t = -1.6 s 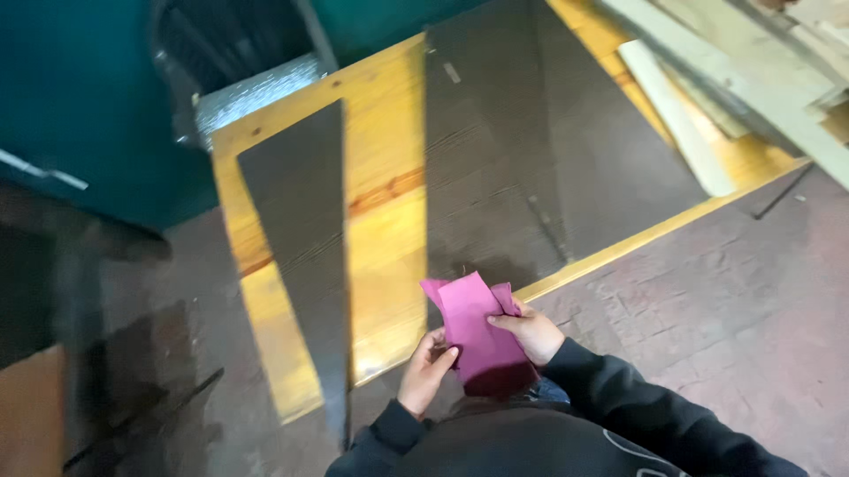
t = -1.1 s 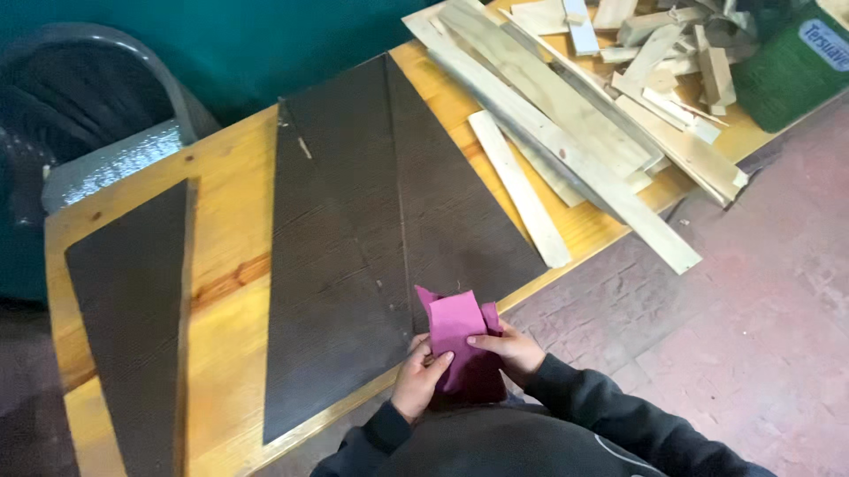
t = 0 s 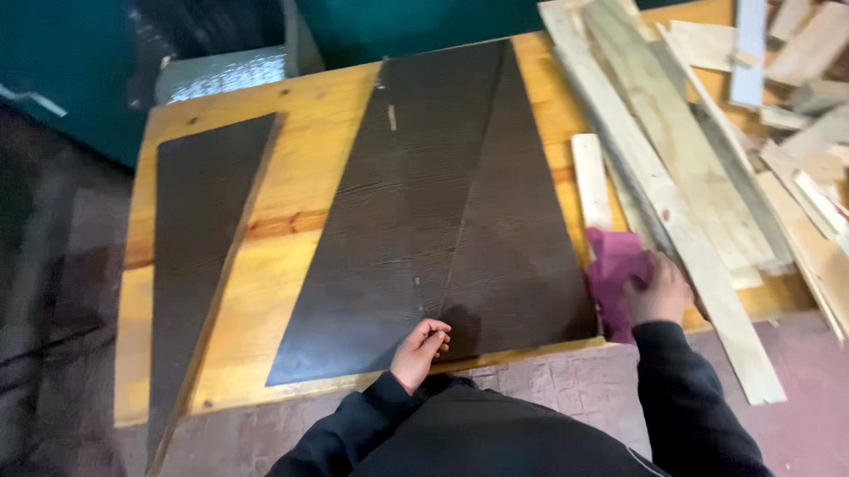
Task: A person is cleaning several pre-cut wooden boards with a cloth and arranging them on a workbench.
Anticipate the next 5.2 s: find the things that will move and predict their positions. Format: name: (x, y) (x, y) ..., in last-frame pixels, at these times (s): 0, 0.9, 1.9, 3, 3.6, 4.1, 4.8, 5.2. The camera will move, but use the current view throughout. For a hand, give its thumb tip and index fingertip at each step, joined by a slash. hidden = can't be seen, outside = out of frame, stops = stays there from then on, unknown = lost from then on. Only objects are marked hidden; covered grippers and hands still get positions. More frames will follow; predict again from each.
dark triangular board: (202, 238) (202, 238) (198, 230) (296, 172) (291, 170) (303, 172) stops
left hand: (440, 334)/(449, 333) (212, 360)/(223, 354) (182, 370)/(187, 369) (278, 288)/(275, 294) (278, 290)/(273, 301) (290, 290)/(276, 293) (302, 351)/(301, 324) (314, 398)/(326, 372)
right hand: (630, 285)/(647, 254) (350, 334)/(348, 332) (199, 331)/(207, 324) (300, 251)/(331, 244) (341, 251)/(339, 253) (352, 329)/(351, 335) (419, 340)/(420, 343) (407, 381)/(406, 364)

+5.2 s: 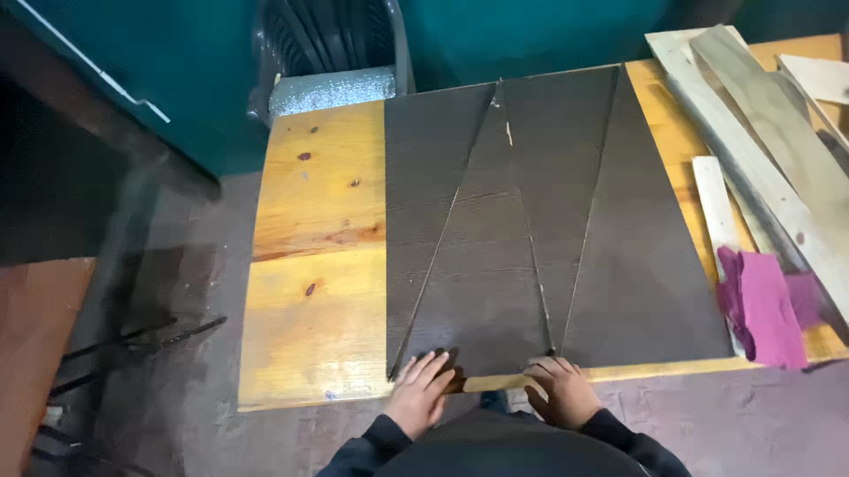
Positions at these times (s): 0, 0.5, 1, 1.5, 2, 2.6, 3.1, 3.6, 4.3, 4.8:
dark triangular board: (427, 186) (427, 186) (427, 186) (423, 184) (426, 186) (423, 183) (356, 169) (304, 193) (290, 190) (286, 194)
left hand: (440, 397)/(452, 371) (441, 420)/(451, 393) (453, 407)/(456, 394) (378, 340)/(381, 342) (381, 329)/(398, 345) (405, 336)/(390, 333) (326, 352)/(316, 350) (282, 365)/(272, 366) (259, 346)/(243, 352) (373, 359)/(372, 347)
right hand: (527, 389)/(523, 372) (521, 421)/(522, 382) (524, 419)/(523, 391) (521, 393)/(512, 375) (529, 349)/(499, 352) (446, 229)/(446, 241) (366, 250)/(376, 242) (322, 265)/(332, 259) (341, 297)/(340, 297) (462, 330)/(462, 309)

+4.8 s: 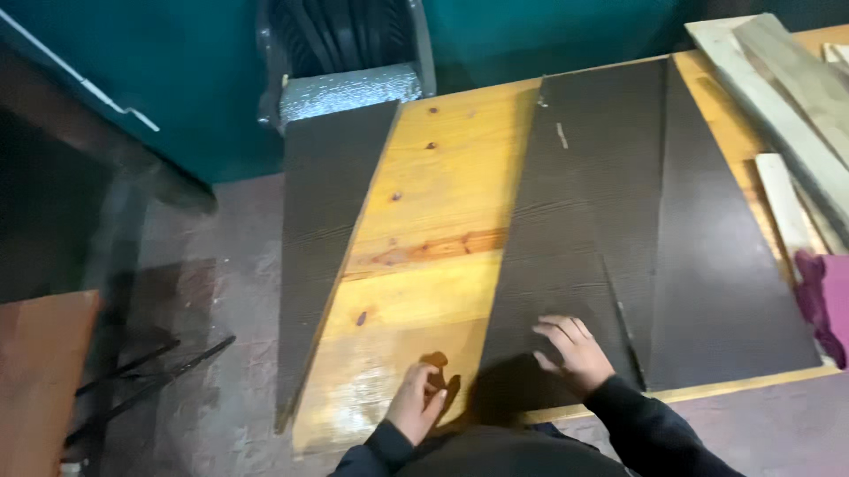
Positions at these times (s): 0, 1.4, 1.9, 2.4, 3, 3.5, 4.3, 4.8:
dark triangular board with chipped edge: (554, 298) (548, 301) (445, 309) (399, 303) (389, 300) stops
left hand: (441, 390)/(437, 375) (464, 366)/(470, 385) (364, 387)/(373, 408) (325, 395)/(323, 382) (332, 424)/(336, 399) (390, 423)/(403, 411) (590, 355)/(591, 345) (639, 354)/(622, 350)
right hand: (537, 352)/(536, 329) (606, 317)/(614, 298) (504, 310)/(506, 306) (451, 313)/(458, 316) (447, 327)/(452, 326) (489, 343)/(481, 336) (665, 363)/(656, 356) (696, 312)/(680, 309)

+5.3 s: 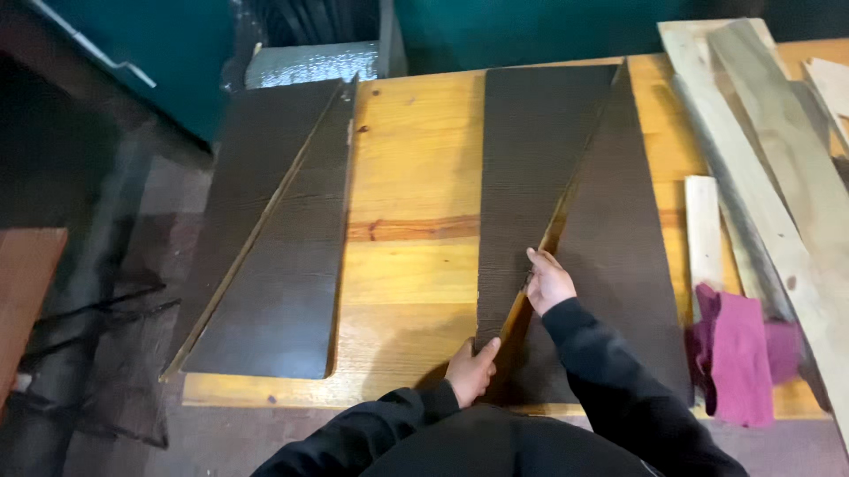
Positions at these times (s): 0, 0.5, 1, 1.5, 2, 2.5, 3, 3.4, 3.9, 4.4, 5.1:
dark triangular board: (531, 172) (497, 167) (362, 157) (271, 169) (272, 170) (273, 170) (266, 169) (252, 171) stops
left hand: (496, 338)/(493, 346) (424, 341)/(422, 348) (296, 357)/(299, 358) (219, 343)/(228, 344) (198, 350)/(192, 349) (210, 355)/(173, 323) (216, 357)/(184, 324) (221, 343)/(206, 315) (376, 342)/(395, 339) (502, 357)/(509, 355) (524, 343)/(519, 342)
right hand: (530, 250)/(539, 259) (482, 256)/(492, 260) (338, 261)/(351, 263) (254, 254)/(266, 254) (237, 255)/(258, 258) (244, 260)/(265, 260) (244, 288)/(250, 283) (308, 302)/(308, 306) (475, 345)/(471, 351) (637, 369)/(637, 365) (666, 338)/(676, 335)

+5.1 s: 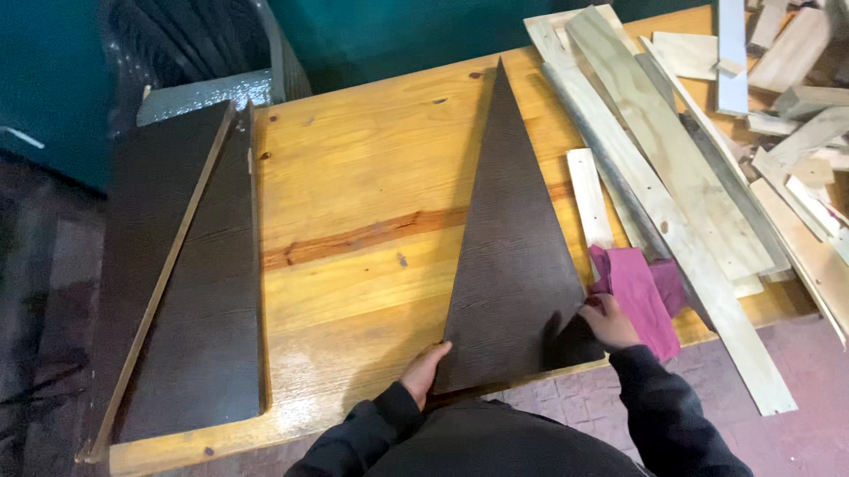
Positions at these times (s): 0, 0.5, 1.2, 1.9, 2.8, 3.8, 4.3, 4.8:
dark triangular board: (512, 272) (512, 264) (332, 287) (236, 313) (258, 311) (193, 333) stops
left hand: (446, 339)/(447, 338) (438, 341)/(438, 346) (249, 394)/(245, 397) (146, 429)/(158, 413) (115, 423)/(94, 396) (134, 407)/(156, 383) (384, 395)/(392, 381) (435, 417)/(422, 370)
right hand: (578, 304)/(588, 299) (586, 302)/(573, 284) (403, 320)/(402, 320) (317, 337)/(318, 339) (332, 346)/(322, 334) (309, 384)/(319, 377) (490, 378)/(488, 363) (529, 386)/(519, 350)

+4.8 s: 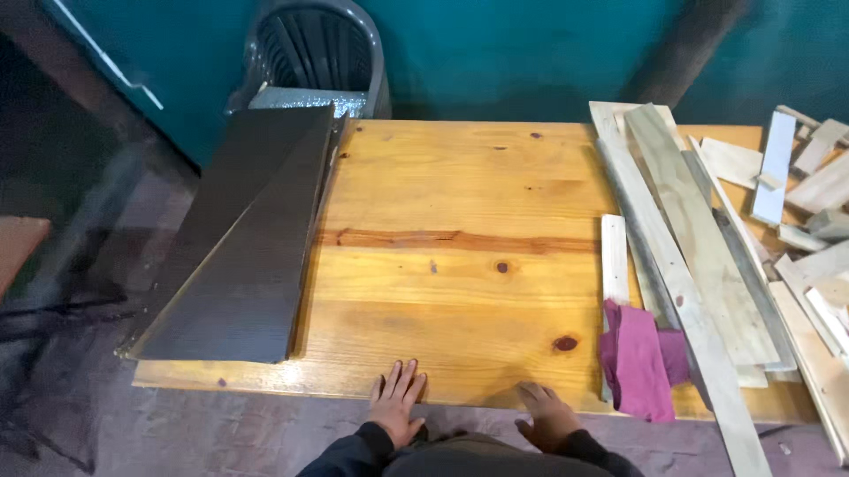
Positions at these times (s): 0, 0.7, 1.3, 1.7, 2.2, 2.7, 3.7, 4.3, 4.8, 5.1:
left hand: (423, 422)/(422, 374) (456, 402)/(465, 363) (356, 296)/(397, 266) (360, 314)/(408, 289) (372, 314)/(420, 293) (382, 313)/(429, 294) (506, 382)/(506, 316) (493, 385)/(486, 322) (502, 396)/(476, 400) (516, 398)/(492, 402)
right hand: (517, 425)/(515, 388) (523, 391)/(514, 370) (594, 306)/(535, 270) (580, 327)/(528, 296) (590, 335)/(528, 301) (598, 331)/(538, 297) (492, 360)/(511, 303) (485, 394)/(493, 317) (524, 388)/(539, 407) (565, 398)/(571, 415)

